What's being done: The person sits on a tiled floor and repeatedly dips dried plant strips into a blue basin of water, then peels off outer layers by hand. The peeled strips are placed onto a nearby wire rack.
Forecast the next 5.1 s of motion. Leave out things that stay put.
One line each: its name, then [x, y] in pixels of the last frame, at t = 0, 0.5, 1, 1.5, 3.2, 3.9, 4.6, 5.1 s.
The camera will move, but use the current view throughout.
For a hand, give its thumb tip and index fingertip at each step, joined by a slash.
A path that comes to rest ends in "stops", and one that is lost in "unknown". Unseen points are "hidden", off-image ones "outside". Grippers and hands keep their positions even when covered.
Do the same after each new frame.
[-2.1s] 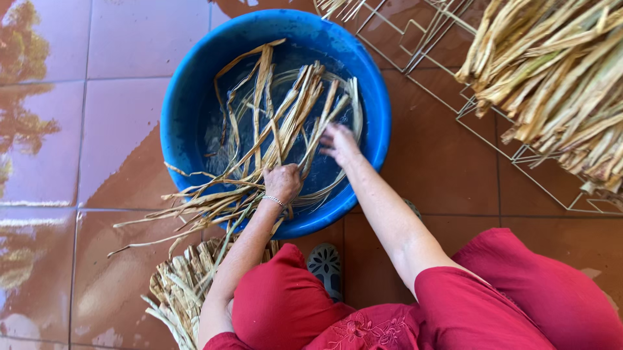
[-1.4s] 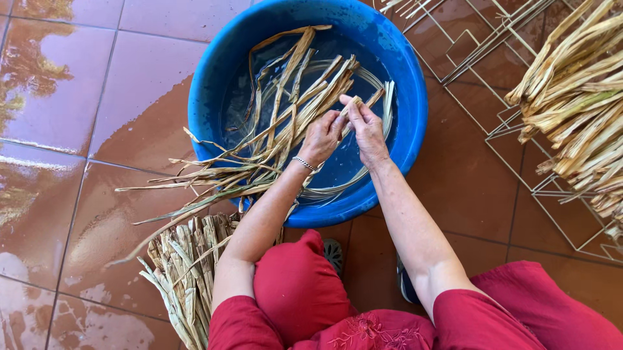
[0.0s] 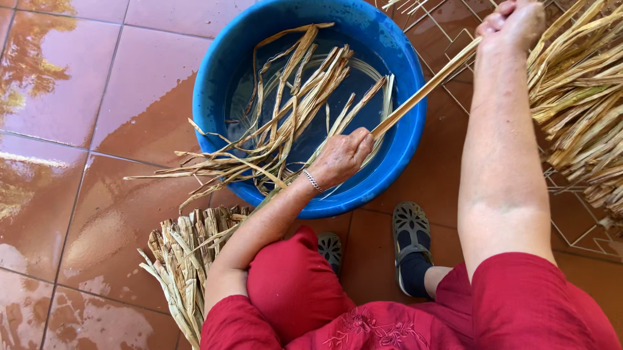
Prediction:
gathered bunch of wet plant strips: [389, 122] [373, 135] [372, 178] [363, 153] [408, 111] [355, 165] [350, 156] [345, 158]
left hand: [367, 142]/[363, 148] [312, 164]/[309, 166] [323, 145]/[319, 148] [341, 136]/[345, 139] [298, 164]/[296, 168] [315, 179]/[320, 167] [332, 132]/[326, 119] [338, 118]/[337, 121]
right hand: outside outside/[505, 8] [353, 122]/[353, 124] [355, 97]/[350, 103] [507, 12]/[492, 25] [354, 107]/[359, 108] [340, 111]/[339, 111] [341, 101]/[332, 106]

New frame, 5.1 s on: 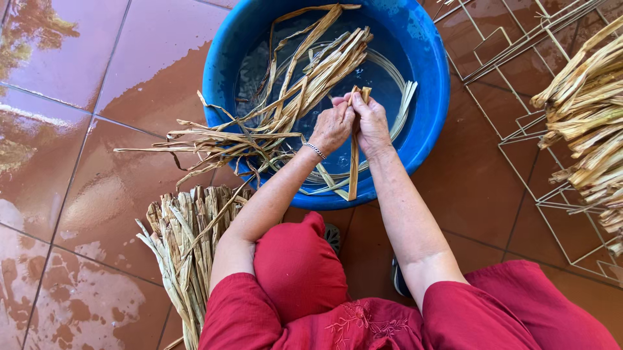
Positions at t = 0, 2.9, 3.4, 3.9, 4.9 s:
gathered bunch of wet plant strips: [354, 151] [465, 103] [414, 121] [428, 123] [396, 143]
long thin peeled strip: hidden [284, 58] [322, 37] [226, 93] [95, 170]
left hand: [352, 108]/[350, 112] [259, 38]/[262, 41] [304, 16]/[307, 21] [82, 87]/[77, 90] [285, 82]/[322, 83]
right hand: [358, 91]/[348, 95] outside [366, 77]/[361, 68] [378, 86]/[374, 83] [347, 119]/[341, 110]

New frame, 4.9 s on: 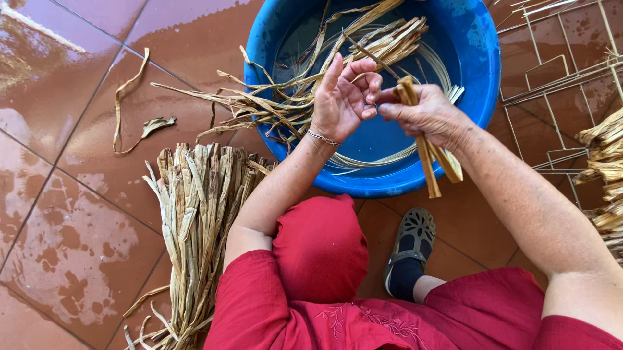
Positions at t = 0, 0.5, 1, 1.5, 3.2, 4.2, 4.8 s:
gathered bunch of wet plant strips: [426, 146] [419, 140] [429, 133] [418, 139] [357, 73] [365, 153] [367, 161]
small crumpled leaf tip: hidden hidden hidden hidden hidden [368, 66] [373, 80]
left hand: [333, 57]/[370, 66] [325, 56]/[361, 68] [344, 73]/[337, 75] [385, 106]/[384, 99] [269, 96]/[258, 70] [355, 134]/[356, 128] [369, 106]/[366, 109]
right hand: [385, 110]/[379, 100] [380, 114]/[383, 102] [398, 93]/[401, 91] [393, 93]/[395, 90] [536, 20]/[524, 18] [381, 105]/[376, 108] [363, 126]/[368, 123]

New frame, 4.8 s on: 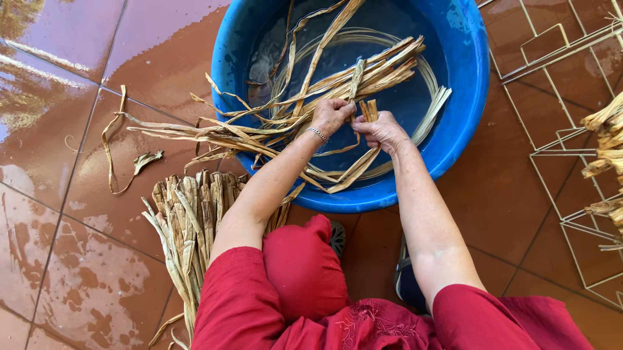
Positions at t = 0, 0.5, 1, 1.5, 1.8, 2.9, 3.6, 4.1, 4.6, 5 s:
gathered bunch of wet plant strips: [364, 160] [365, 162] [373, 164] [367, 158] [370, 159] [386, 125] [379, 143] [373, 148] stops
small crumpled leaf tip: [357, 76] [327, 81] [250, 64] [165, 109] [114, 136] stops
left hand: [357, 103]/[355, 106] [323, 83]/[324, 88] [230, 55]/[226, 60] [145, 99]/[128, 88] [347, 117]/[337, 131] [359, 125]/[359, 137] [318, 146]/[315, 144] [331, 113]/[329, 112] [331, 139]/[335, 131] [358, 113]/[355, 103]
right hand: [354, 126]/[359, 121] [351, 136]/[355, 131] [363, 136]/[366, 127] [362, 117]/[366, 111] [360, 130]/[365, 123] [445, 70]/[436, 79] [409, 82]/[402, 86] [393, 89]/[387, 98] [390, 93]/[395, 98] [372, 98]/[373, 96]

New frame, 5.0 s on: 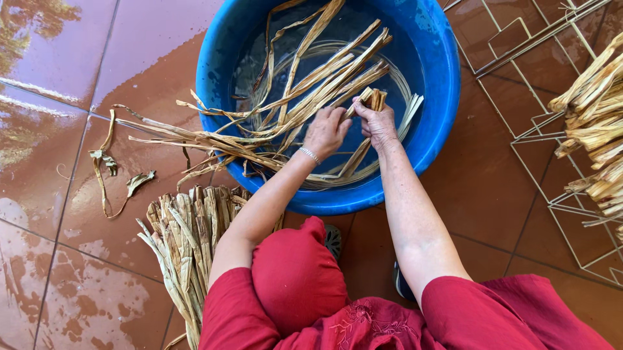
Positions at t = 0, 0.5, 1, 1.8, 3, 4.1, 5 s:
gathered bunch of wet plant strips: [358, 154] [356, 155] [378, 115] [374, 134] [360, 155] [377, 140] [366, 158]
left hand: [344, 118]/[340, 109] [354, 113]/[354, 124] [353, 131]/[352, 135] [325, 156]/[324, 137] [353, 110]/[353, 117] [308, 152]/[314, 150] [349, 115]/[351, 112]
right hand: [355, 102]/[356, 100] [359, 97]/[352, 106] [445, 36]/[438, 44] [421, 64]/[411, 74] [358, 102]/[354, 105] [423, 71]/[413, 79] [374, 105]/[367, 106]

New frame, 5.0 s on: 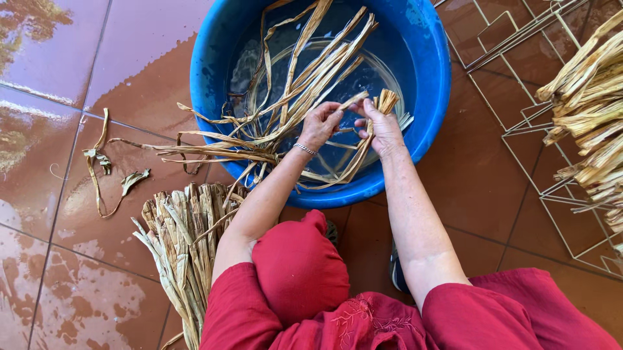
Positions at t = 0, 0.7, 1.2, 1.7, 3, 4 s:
gathered bunch of wet plant strips: [360, 154] [376, 118] [371, 142] [353, 146] [422, 66] [401, 13]
left hand: [343, 111]/[345, 109] [320, 126]/[318, 127] [318, 114]/[322, 106] [330, 123]/[337, 121] [317, 113]/[320, 94] [421, 60]/[409, 2]
right hand: [368, 101]/[361, 103] [501, 50]/[484, 57] [375, 78]/[373, 82] [353, 88]/[358, 99] outside unknown

